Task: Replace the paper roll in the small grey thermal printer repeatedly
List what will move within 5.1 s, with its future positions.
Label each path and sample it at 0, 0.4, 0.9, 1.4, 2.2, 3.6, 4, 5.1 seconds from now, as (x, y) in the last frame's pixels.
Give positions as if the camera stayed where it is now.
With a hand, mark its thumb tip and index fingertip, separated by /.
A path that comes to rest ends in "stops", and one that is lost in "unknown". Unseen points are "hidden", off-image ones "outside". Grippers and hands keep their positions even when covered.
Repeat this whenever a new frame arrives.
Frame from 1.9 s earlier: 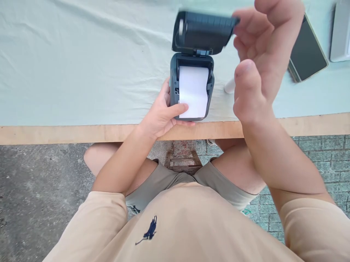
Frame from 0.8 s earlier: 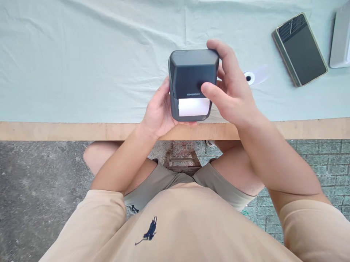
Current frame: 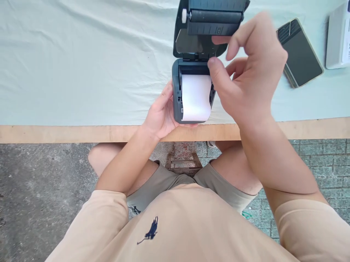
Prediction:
paper roll with wide black core: (196, 86) (195, 84) (206, 71) (307, 24) (269, 62) stops
paper roll with narrow core: (244, 81) (244, 81) (244, 81) (244, 81) (238, 85) (203, 80) (197, 81) (197, 108)
left hand: (175, 78)/(189, 78) (176, 78)/(191, 78) (176, 80)/(192, 81) (174, 78)/(191, 82) (171, 77)/(195, 83) (184, 81)/(194, 85) (182, 81)/(192, 82) (194, 95)/(188, 79)
right hand: (201, 60)/(216, 63) (192, 92)/(196, 84) (203, 88)/(203, 77) (326, 14)/(300, 14) (226, 91)/(231, 82) (208, 89)/(211, 81) (199, 91)/(201, 93) (198, 89)/(196, 62)

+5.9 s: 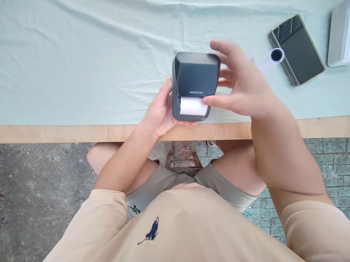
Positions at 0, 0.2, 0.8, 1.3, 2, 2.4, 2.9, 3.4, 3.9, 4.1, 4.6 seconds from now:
small grey thermal printer: (195, 86) (196, 86) (193, 88) (192, 85) (188, 82) (191, 82) (193, 87) stops
paper roll with wide black core: (271, 60) (271, 60) (271, 60) (271, 60) (271, 60) (271, 92) (203, 78) (192, 79) (196, 107) stops
paper roll with narrow core: (194, 106) (199, 82) (199, 83) (228, 67) (226, 95) stops
left hand: (175, 76)/(193, 77) (173, 76)/(190, 76) (175, 79)/(188, 77) (165, 77)/(191, 80) (164, 71)/(189, 77) (169, 70)/(196, 81) (175, 77)/(185, 74) (188, 88)/(187, 78) (194, 97)/(182, 74) (190, 93)/(185, 75) (166, 82)/(188, 77)
right hand: (197, 108)/(204, 48) outside/(245, 47) (204, 87)/(195, 86) (223, 87)/(209, 72) (266, 73)/(286, 52) (188, 104)/(189, 85) (206, 87)/(191, 78) (190, 92)/(192, 97) (208, 66)/(196, 56) (199, 85)/(192, 68) (198, 92)/(190, 72)

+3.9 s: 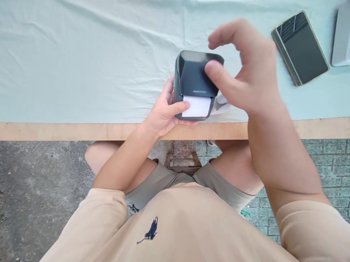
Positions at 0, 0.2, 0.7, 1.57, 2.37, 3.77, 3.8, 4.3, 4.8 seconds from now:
paper roll with wide black core: (196, 106) (197, 106) (195, 106) (199, 79) (317, 15) (268, 59) stops
paper roll with narrow core: (221, 100) (221, 100) (221, 100) (221, 100) (221, 100) (205, 76) (205, 78) (197, 75) (197, 76)
left hand: (194, 96)/(183, 73) (191, 92)/(185, 73) (166, 80)/(188, 75) (173, 77)/(191, 75) (171, 75)/(193, 76) (174, 78)/(187, 74) (174, 78)/(187, 74) (171, 77)/(187, 71) (187, 85)/(189, 77)
right hand: (209, 64)/(197, 53) (200, 84)/(192, 66) (198, 91)/(191, 70) (203, 79)/(198, 76) (212, 88)/(217, 64) (212, 82)/(199, 75) (211, 82)/(198, 76) (193, 106)/(196, 102) (201, 105)/(203, 109)

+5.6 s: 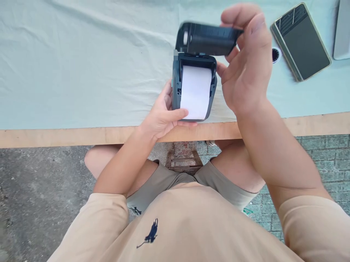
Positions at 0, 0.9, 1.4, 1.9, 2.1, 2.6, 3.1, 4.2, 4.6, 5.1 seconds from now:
paper roll with wide black core: (275, 55) (275, 55) (275, 55) (275, 55) (275, 55) (275, 55) hidden (273, 50) (203, 81) (192, 78)
paper roll with narrow core: (196, 78) (197, 109) (192, 109) (196, 76) (197, 77) (198, 84) (235, 62) (238, 96) stops
left hand: (196, 109)/(184, 81) (176, 77)/(187, 75) (174, 77)/(190, 80) (174, 78)/(189, 79) (175, 78)/(191, 81) (177, 78)/(191, 85) (170, 77)/(190, 81) (167, 73)/(188, 75) (184, 80)/(188, 81) (181, 79)/(187, 81)
right hand: (234, 21)/(204, 28) (194, 80)/(191, 56) (201, 102)/(196, 46) outside/(236, 46) (205, 77)/(202, 74) (196, 83)/(201, 86) (227, 82)/(220, 68) (241, 75)/(252, 52) (204, 89)/(191, 70) (193, 95)/(193, 100)

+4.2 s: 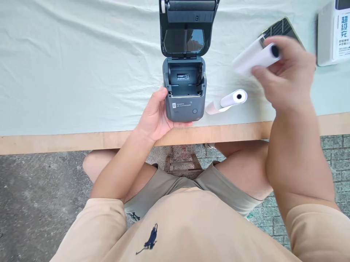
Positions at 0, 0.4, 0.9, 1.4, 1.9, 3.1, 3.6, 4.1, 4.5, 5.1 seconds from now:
paper roll with wide black core: (261, 58) (198, 88) (187, 85) (190, 83) (192, 110) (192, 86) (194, 89) (225, 82) (250, 75) (255, 72)
left hand: (164, 80)/(183, 81) (180, 87)/(184, 87) (177, 86)/(183, 87) (190, 103)/(181, 86) (185, 97)/(182, 85) (164, 86)/(186, 86) (172, 85)/(186, 86) (169, 82)/(185, 88) (176, 84)/(184, 86) (176, 84)/(184, 86)
right hand: (234, 81)/(243, 60) (199, 94)/(186, 77) (188, 100)/(189, 105) (185, 94)/(183, 74) (192, 91)/(185, 69) (224, 40)/(223, 48) (204, 92)/(197, 92) unknown

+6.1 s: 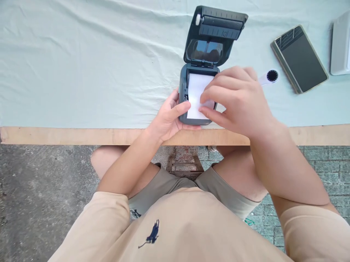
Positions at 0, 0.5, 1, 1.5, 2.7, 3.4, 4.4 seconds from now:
paper roll with narrow core: (200, 84) (201, 85) (202, 111) (200, 112) (198, 83) (204, 90) (243, 106)
left hand: (196, 94)/(193, 88) (202, 107)/(193, 91) (195, 100)/(192, 88) (176, 85)/(197, 85) (178, 85)/(195, 92) (195, 97)/(196, 91) (191, 96)/(193, 92)
right hand: (199, 99)/(199, 103) (234, 88)/(252, 31) (200, 90)/(203, 64) (197, 90)/(200, 63) (226, 24)/(238, 59) (201, 97)/(215, 93) (269, 96)/(292, 78)

